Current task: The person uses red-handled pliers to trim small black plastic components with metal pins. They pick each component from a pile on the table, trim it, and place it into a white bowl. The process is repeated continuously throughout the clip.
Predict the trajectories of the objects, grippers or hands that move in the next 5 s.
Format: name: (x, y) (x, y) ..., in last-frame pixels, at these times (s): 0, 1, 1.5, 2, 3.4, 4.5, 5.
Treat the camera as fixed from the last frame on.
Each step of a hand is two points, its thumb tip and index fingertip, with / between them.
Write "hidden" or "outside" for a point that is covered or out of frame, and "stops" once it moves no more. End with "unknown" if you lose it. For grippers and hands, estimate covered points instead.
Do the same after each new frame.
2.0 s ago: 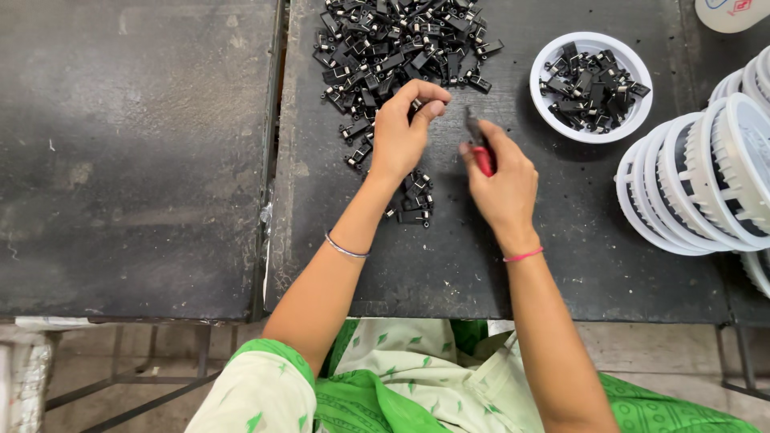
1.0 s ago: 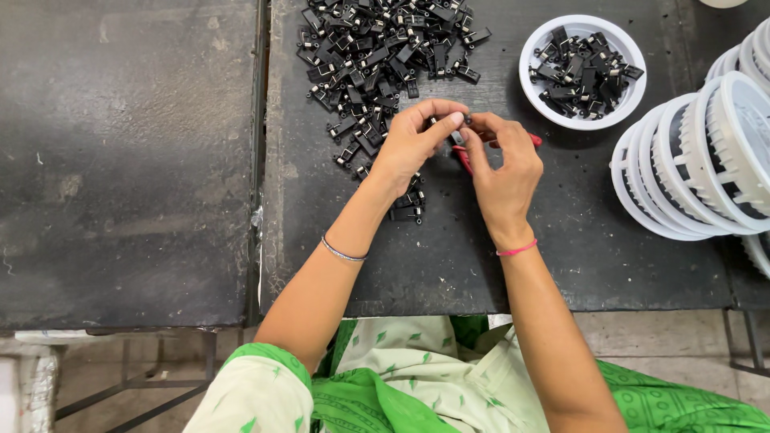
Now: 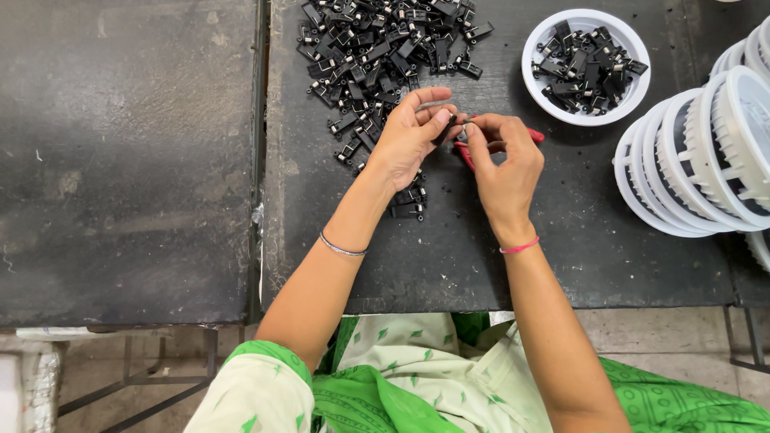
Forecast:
black plastic component with metal pins: (444, 129) (454, 139) (459, 122) (449, 122) hidden hidden hidden
left hand: (447, 111)/(448, 94) (454, 124)/(446, 103) (462, 112)/(450, 93) (448, 108)/(435, 90) (373, 76)/(368, 61) (407, 105)/(402, 87) (438, 81)/(439, 70)
right hand: (471, 127)/(476, 122) (468, 139)/(475, 137) (474, 121)/(480, 126) (463, 121)/(467, 117) (513, 113)/(504, 113) (478, 102)/(473, 103) (480, 94)/(477, 96)

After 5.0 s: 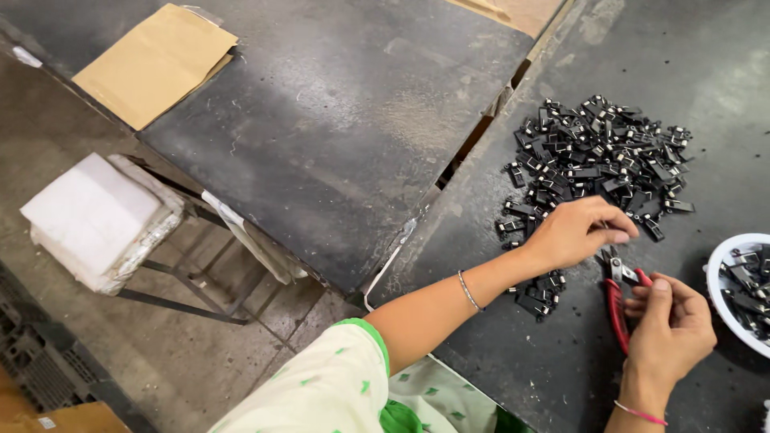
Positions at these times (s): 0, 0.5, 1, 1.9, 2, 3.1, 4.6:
black plastic component with metal pins: hidden (633, 264) (588, 242) (596, 257) (600, 261) (607, 262) (599, 265)
left hand: (626, 239)/(633, 231) (630, 255)/(633, 250) (582, 242)/(592, 232) (593, 255)/(612, 251) (597, 259)/(613, 255) (605, 258)/(617, 250) (597, 265)/(616, 263)
right hand: (661, 279)/(653, 279) (634, 271)/(640, 263) (593, 252)/(608, 242) (612, 258)/(609, 256) (613, 260)/(609, 256) (623, 262)/(620, 260) (612, 272)/(599, 275)

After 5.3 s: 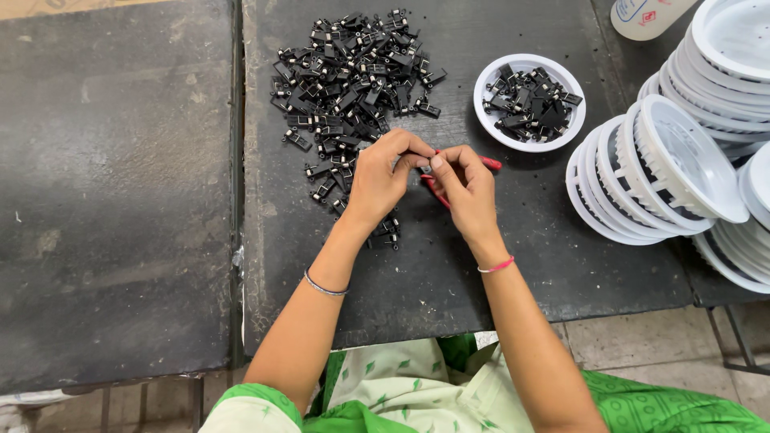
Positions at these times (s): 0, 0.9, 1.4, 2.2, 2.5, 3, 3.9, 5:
red-handled cutting pliers: (439, 180) (439, 180) (439, 180) (430, 168) (434, 176) (440, 162) (413, 171) (408, 170)
black plastic component with metal pins: hidden hidden (399, 161) (360, 145) (368, 168) (356, 162) stops
left hand: (415, 157)/(425, 153) (429, 157)/(439, 151) (402, 134)/(410, 136) (381, 124)/(385, 121) (394, 153)/(398, 145) (382, 148)/(386, 143) (381, 144)/(389, 140) (376, 144)/(385, 141)
right hand: (435, 158)/(435, 162) (449, 158)/(454, 161) (448, 146)/(448, 153) (413, 179)/(436, 145) (425, 186)/(444, 162) (417, 170)/(438, 144) (390, 183)/(405, 147) (384, 183)/(398, 151)

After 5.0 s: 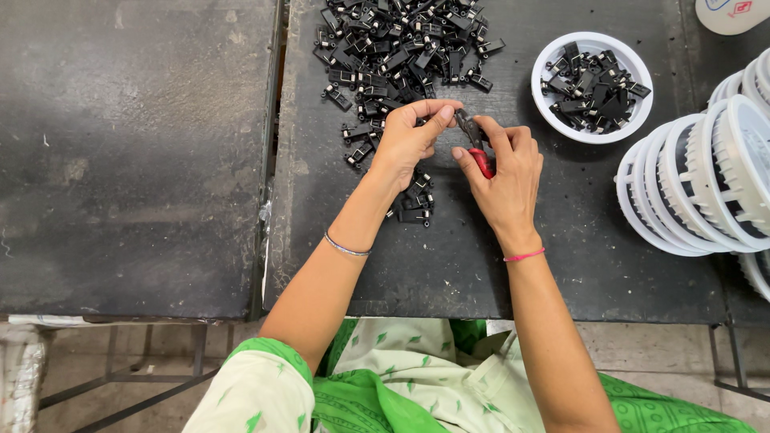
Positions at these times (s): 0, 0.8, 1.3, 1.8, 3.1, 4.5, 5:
red-handled cutting pliers: (476, 143) (481, 147) (461, 155) (480, 147) (497, 156) stops
black plastic component with metal pins: (420, 123) (426, 125) (409, 131) (423, 125) (455, 131) (479, 139) (476, 147)
left hand: (450, 109)/(458, 107) (458, 113)/(464, 112) (441, 122)/(448, 119) (455, 116)/(462, 110) (463, 135)/(467, 113) (474, 139)/(480, 131) (473, 140)/(480, 135)
right hand: (454, 152)/(477, 119) (462, 155)/(485, 129) (442, 159)/(465, 143) (465, 152)/(495, 124) (502, 138)/(500, 132) (490, 140)/(502, 135) (489, 143)/(500, 145)

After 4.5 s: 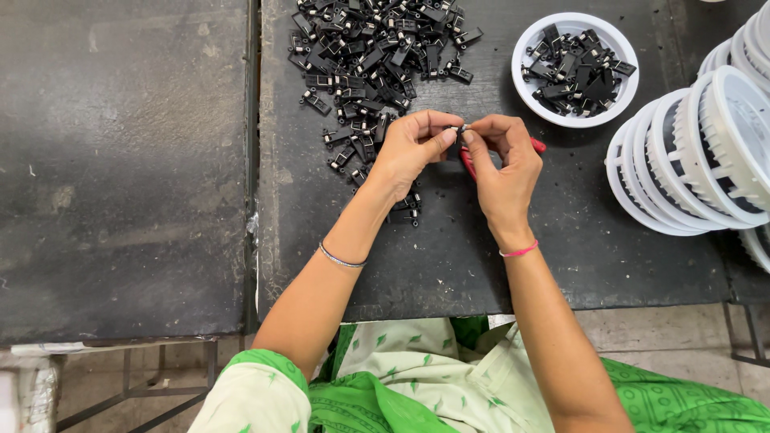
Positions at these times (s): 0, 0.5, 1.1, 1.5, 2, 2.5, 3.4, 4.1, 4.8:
black plastic component with metal pins: hidden hidden hidden hidden hidden hidden hidden (440, 99) (462, 102)
left hand: (453, 133)/(458, 124) (452, 135)/(459, 129) (467, 135)/(470, 126) (465, 133)/(465, 120) (453, 132)/(454, 122) (375, 104)/(368, 84) (415, 111)/(422, 81) (441, 110)/(434, 96) (466, 113)/(458, 99)
right hand: (467, 134)/(480, 128) (466, 138)/(477, 139) (478, 137)/(493, 141) (488, 135)/(492, 131) (470, 137)/(472, 133) (538, 90)/(534, 95) (537, 75)/(539, 75) (506, 85)/(507, 82) (478, 100)/(479, 95)

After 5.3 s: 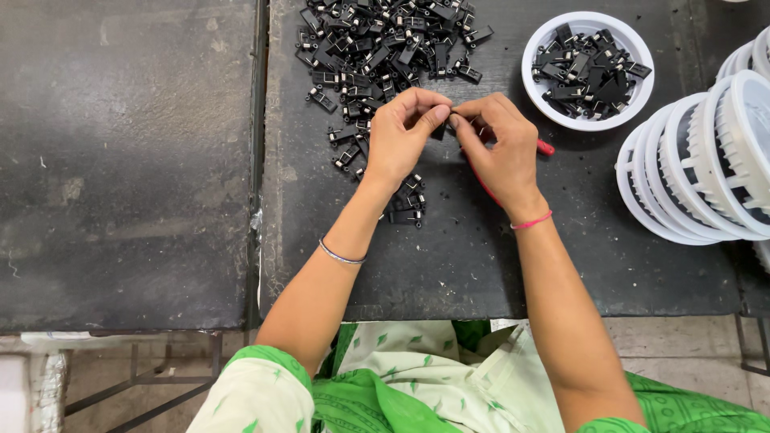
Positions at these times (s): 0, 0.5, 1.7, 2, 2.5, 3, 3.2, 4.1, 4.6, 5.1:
red-handled cutting pliers: (480, 149) (480, 149) (480, 149) (465, 146) (481, 120) (452, 130) (434, 138) (424, 144) (423, 146) (428, 141)
black plastic component with metal pins: (442, 126) (436, 115) (389, 117) (369, 108) (402, 106) (359, 123) (344, 128) (345, 130) (342, 133) (337, 132)
left hand: (446, 108)/(446, 105) (440, 105)/(439, 99) (421, 104)/(426, 100) (389, 89)/(393, 88) (429, 91)/(434, 85) (385, 107)/(392, 101) (369, 113)/(377, 106) (371, 118)/(379, 114) (369, 121)/(376, 117) (362, 120)/(370, 116)
right hand: (457, 121)/(460, 117) (454, 113)/(457, 116) (440, 111)/(434, 116) (446, 173)/(468, 118) (481, 130)/(496, 100) (420, 138)/(430, 113) (397, 152)/(406, 125) (384, 159)/(389, 128) (382, 162)/(389, 135) (383, 156)/(396, 130)

